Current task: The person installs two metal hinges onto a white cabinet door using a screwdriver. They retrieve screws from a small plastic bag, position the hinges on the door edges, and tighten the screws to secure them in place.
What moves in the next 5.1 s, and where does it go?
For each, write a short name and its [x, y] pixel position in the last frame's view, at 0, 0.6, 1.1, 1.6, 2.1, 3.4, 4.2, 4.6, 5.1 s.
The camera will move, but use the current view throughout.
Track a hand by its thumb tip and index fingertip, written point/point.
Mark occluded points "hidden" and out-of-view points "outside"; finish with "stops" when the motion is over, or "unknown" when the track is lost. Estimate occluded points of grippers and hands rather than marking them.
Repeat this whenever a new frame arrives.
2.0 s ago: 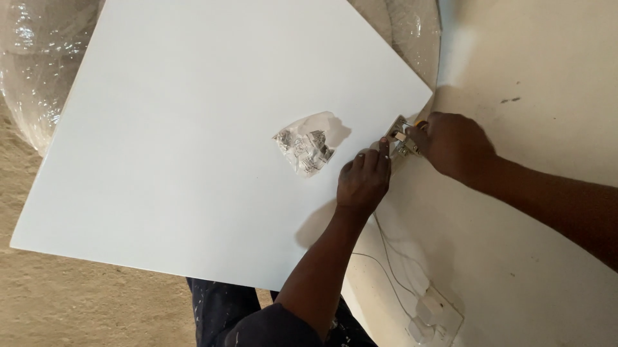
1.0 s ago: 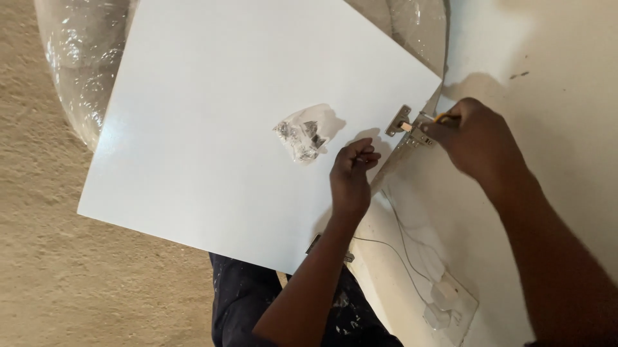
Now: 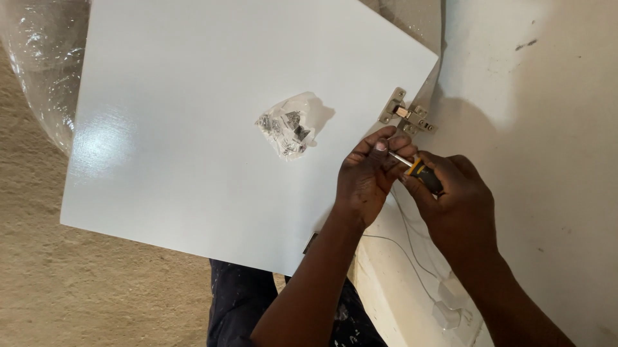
stubby black and yellow screwdriver: [422, 173] [427, 161] [426, 159] [427, 158] [417, 156] [416, 140] [411, 128] [411, 128] [415, 123]
left hand: [384, 141]/[392, 129] [402, 136]/[406, 124] [396, 138]/[403, 125] [399, 140]/[402, 126] [398, 143]/[400, 132] [393, 133]/[399, 131] [404, 128]/[403, 129] [404, 134]/[403, 130] [400, 133]/[398, 134]
right hand: [406, 170]/[423, 155] [414, 163]/[435, 150] [411, 159]/[431, 148] [413, 157]/[433, 146] [410, 159]/[423, 140] [408, 147]/[423, 126] [410, 138]/[424, 124] [413, 141]/[426, 121] [437, 132]/[431, 116]

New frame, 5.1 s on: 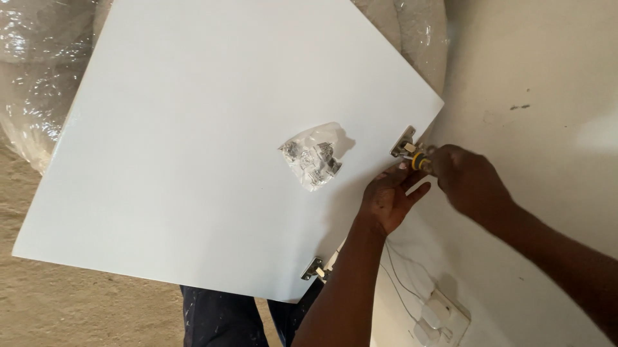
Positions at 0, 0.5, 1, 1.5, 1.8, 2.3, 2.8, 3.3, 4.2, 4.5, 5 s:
stubby black and yellow screwdriver: [421, 161] [415, 159] [412, 165] [419, 153] [411, 155] [410, 157] [409, 158] [408, 158] [415, 162] [409, 154] [409, 157]
left hand: [408, 169]/[405, 169] [405, 161]/[410, 156] [402, 159]/[408, 155] [405, 159]/[409, 150] [401, 159]/[407, 152] [401, 157]/[407, 148] [398, 152]/[403, 147] [403, 151]/[404, 148] [402, 150]/[409, 143] stops
right hand: [441, 171]/[437, 157] [416, 157]/[428, 164] [409, 159]/[420, 183] [410, 153]/[425, 155] [426, 169]/[419, 155] [431, 179]/[429, 161] [426, 172]/[424, 155] [426, 173]/[431, 162] [403, 172]/[427, 164] [399, 157]/[412, 153] [408, 160]/[423, 159]

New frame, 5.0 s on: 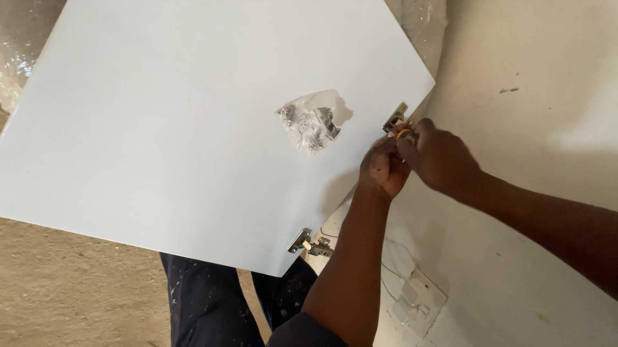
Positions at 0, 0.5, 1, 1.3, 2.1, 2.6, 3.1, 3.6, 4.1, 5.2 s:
stubby black and yellow screwdriver: [406, 136] [401, 140] [397, 142] [403, 138] [360, 93] stops
small clear plastic bag of screws: [310, 122] [310, 122] [310, 122] [310, 122] [310, 122] [302, 135] [297, 141] [294, 142] [276, 121] [266, 111]
left hand: [396, 132]/[404, 127] [395, 133]/[398, 132] [392, 146]/[391, 141] [378, 156]/[386, 151] [274, 126]/[270, 104] [284, 126]/[282, 120] [288, 135]/[289, 121] [294, 143]/[296, 120] [263, 122]/[265, 102] [250, 111]/[246, 101]
right hand: [405, 138]/[418, 139] [396, 148]/[414, 142] [396, 153]/[419, 151] [391, 141]/[410, 140] [356, 104]/[371, 90] [318, 157]/[311, 150] [311, 151]/[311, 164] [295, 155]/[291, 160] [304, 146]/[299, 150] [303, 135]/[303, 133]

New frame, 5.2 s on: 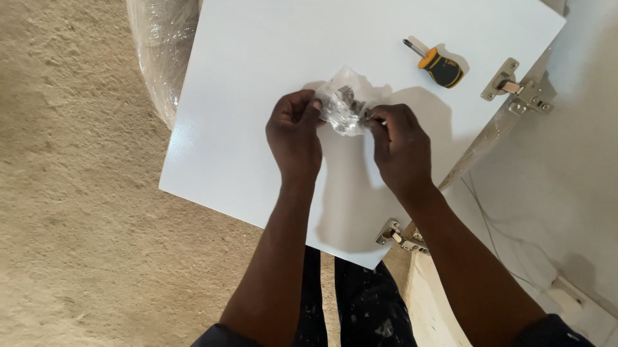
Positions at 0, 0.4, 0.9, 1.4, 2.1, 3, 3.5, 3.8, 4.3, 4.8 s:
stubby black and yellow screwdriver: [438, 67] [438, 67] [426, 70] [353, 127] [383, 184] [447, 280] [431, 286] [430, 284] [427, 283] [419, 262]
small metal screw: [366, 118] [357, 145] [344, 133] [332, 121] [362, 171] [387, 226] [398, 248] [399, 247] [401, 241] [400, 232]
left hand: [318, 103]/[315, 95] [309, 127]/[334, 136] [341, 157]/[349, 144] [320, 138]/[330, 121] [353, 171]/[359, 164] [396, 252]/[398, 244] [395, 251]/[398, 248] [397, 248]/[399, 249] [401, 244]/[404, 247] [398, 231]/[402, 230]
right hand: [374, 118]/[374, 118] [361, 142]/[363, 136] [427, 85]/[429, 55] [343, 123]/[345, 119] [368, 173]/[368, 170] [442, 292]/[440, 259] [420, 289]/[433, 281] [423, 285]/[434, 280] [416, 288]/[428, 281] [412, 267]/[422, 257]

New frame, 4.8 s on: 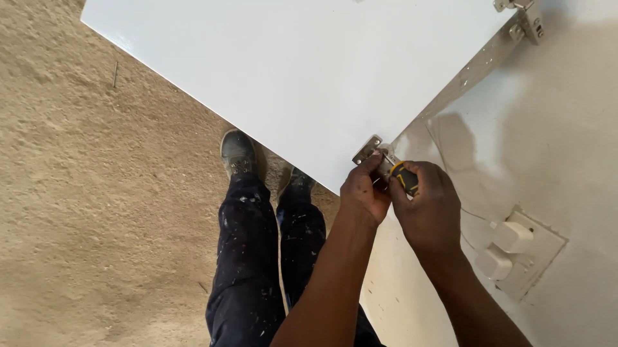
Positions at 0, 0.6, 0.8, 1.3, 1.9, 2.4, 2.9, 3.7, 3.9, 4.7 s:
stubby black and yellow screwdriver: [403, 176] [393, 168] [394, 161] [389, 157] [387, 156] [393, 157] [387, 156] [384, 158] [392, 173] [387, 153]
left hand: [381, 150]/[383, 154] [379, 142]/[383, 141] [386, 153]/[390, 158] [384, 148]/[397, 149] [383, 148]/[398, 145] [387, 147]/[384, 160] [367, 150]/[379, 163] [359, 142]/[354, 165] [364, 144]/[364, 166] [384, 146]/[378, 156]
right hand: [396, 179]/[409, 167] [386, 173]/[397, 156] [389, 155]/[403, 164] [397, 158]/[410, 172] [393, 161]/[413, 171] [402, 165]/[411, 155] [397, 170]/[399, 149] [389, 168]/[398, 160] [379, 151]/[382, 159] [386, 152]/[388, 169]

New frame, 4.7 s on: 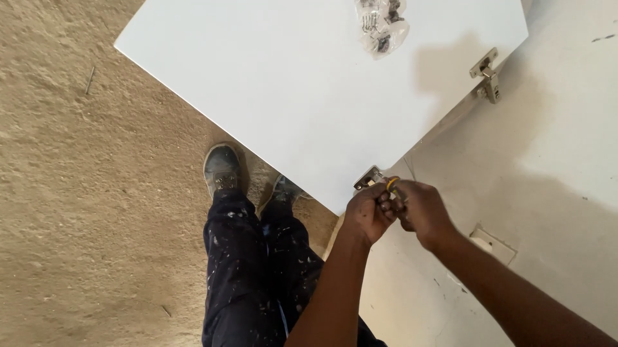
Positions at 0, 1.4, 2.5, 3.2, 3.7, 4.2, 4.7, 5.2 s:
left hand: [390, 180]/[385, 189] [385, 179]/[389, 183] [388, 174]/[378, 183] [378, 174]/[376, 181] [382, 179]/[373, 188] [382, 178]/[379, 189] [385, 174]/[387, 179] [385, 173]/[385, 185]
right hand: [394, 186]/[395, 200] [401, 207]/[405, 188] [389, 186]/[406, 182] [382, 190]/[402, 182] [388, 186]/[399, 178] [371, 202]/[394, 174] [389, 210]/[400, 194] [396, 209]/[395, 190]

